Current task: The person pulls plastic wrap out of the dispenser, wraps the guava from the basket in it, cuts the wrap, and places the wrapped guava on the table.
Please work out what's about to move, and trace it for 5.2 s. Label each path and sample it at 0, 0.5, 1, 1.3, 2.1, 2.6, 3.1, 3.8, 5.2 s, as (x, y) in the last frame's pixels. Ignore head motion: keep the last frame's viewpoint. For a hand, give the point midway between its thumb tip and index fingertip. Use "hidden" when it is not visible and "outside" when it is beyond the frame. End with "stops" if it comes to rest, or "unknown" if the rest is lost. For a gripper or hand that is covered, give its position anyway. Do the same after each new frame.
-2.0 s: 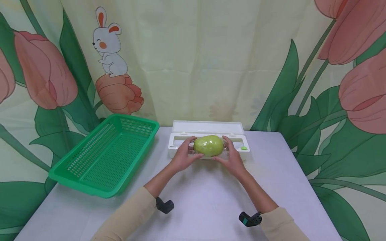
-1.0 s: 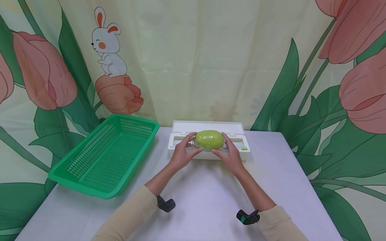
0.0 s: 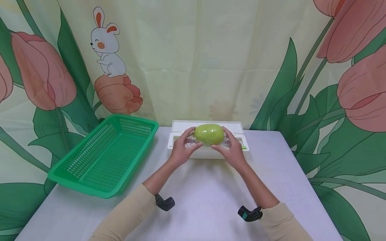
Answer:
green guava in plastic wrap: (209, 134) (210, 132) (210, 130) (211, 129) (212, 126) (212, 125) (213, 124) (212, 126) (209, 139)
left hand: (201, 136) (201, 134) (201, 132) (201, 131) (201, 127) (201, 126) (200, 125) (200, 127) (204, 140)
right hand: (219, 136) (220, 134) (221, 132) (222, 131) (223, 128) (224, 127) (225, 126) (224, 128) (220, 138)

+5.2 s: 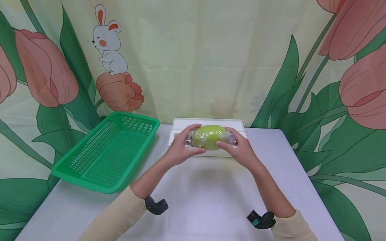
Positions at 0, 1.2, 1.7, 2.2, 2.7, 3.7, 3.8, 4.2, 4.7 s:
left hand: (205, 138) (206, 142) (202, 138) (203, 141) (203, 140) (201, 135) (198, 132) (195, 132) (199, 135)
right hand: (221, 135) (218, 139) (216, 142) (220, 138) (218, 139) (218, 137) stops

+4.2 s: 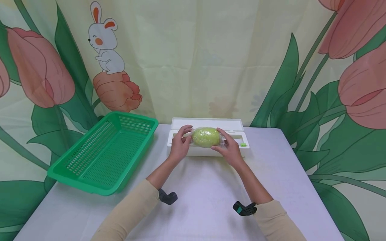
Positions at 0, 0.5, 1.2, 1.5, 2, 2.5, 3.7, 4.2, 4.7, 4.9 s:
left hand: (194, 132) (198, 135) (197, 135) (197, 136) (197, 134) (200, 137) (201, 133) stops
right hand: (216, 138) (217, 135) (222, 132) (222, 134) (218, 134) (216, 135) (216, 133) stops

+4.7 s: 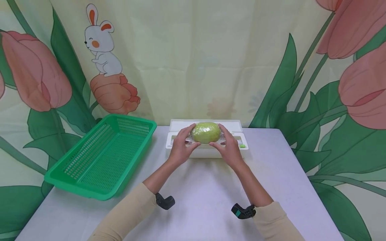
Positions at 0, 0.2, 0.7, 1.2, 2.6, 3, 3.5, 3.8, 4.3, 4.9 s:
right hand: (216, 134) (217, 134) (217, 133) (219, 133) (221, 131) (222, 132) (223, 132) (224, 132) stops

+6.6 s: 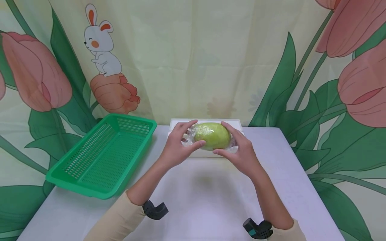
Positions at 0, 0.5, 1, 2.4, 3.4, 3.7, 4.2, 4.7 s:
left hand: (203, 133) (205, 140) (201, 137) (204, 139) (202, 139) stops

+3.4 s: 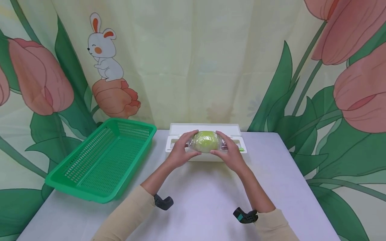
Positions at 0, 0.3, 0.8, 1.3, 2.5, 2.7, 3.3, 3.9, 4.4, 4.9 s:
green guava in plastic wrap: (206, 141) (207, 142) (205, 142) (205, 142) (204, 138) (205, 137) (205, 135) (207, 134) stops
right hand: (215, 142) (217, 143) (215, 144) (216, 143) (216, 139) (217, 139) (218, 137) (219, 135) stops

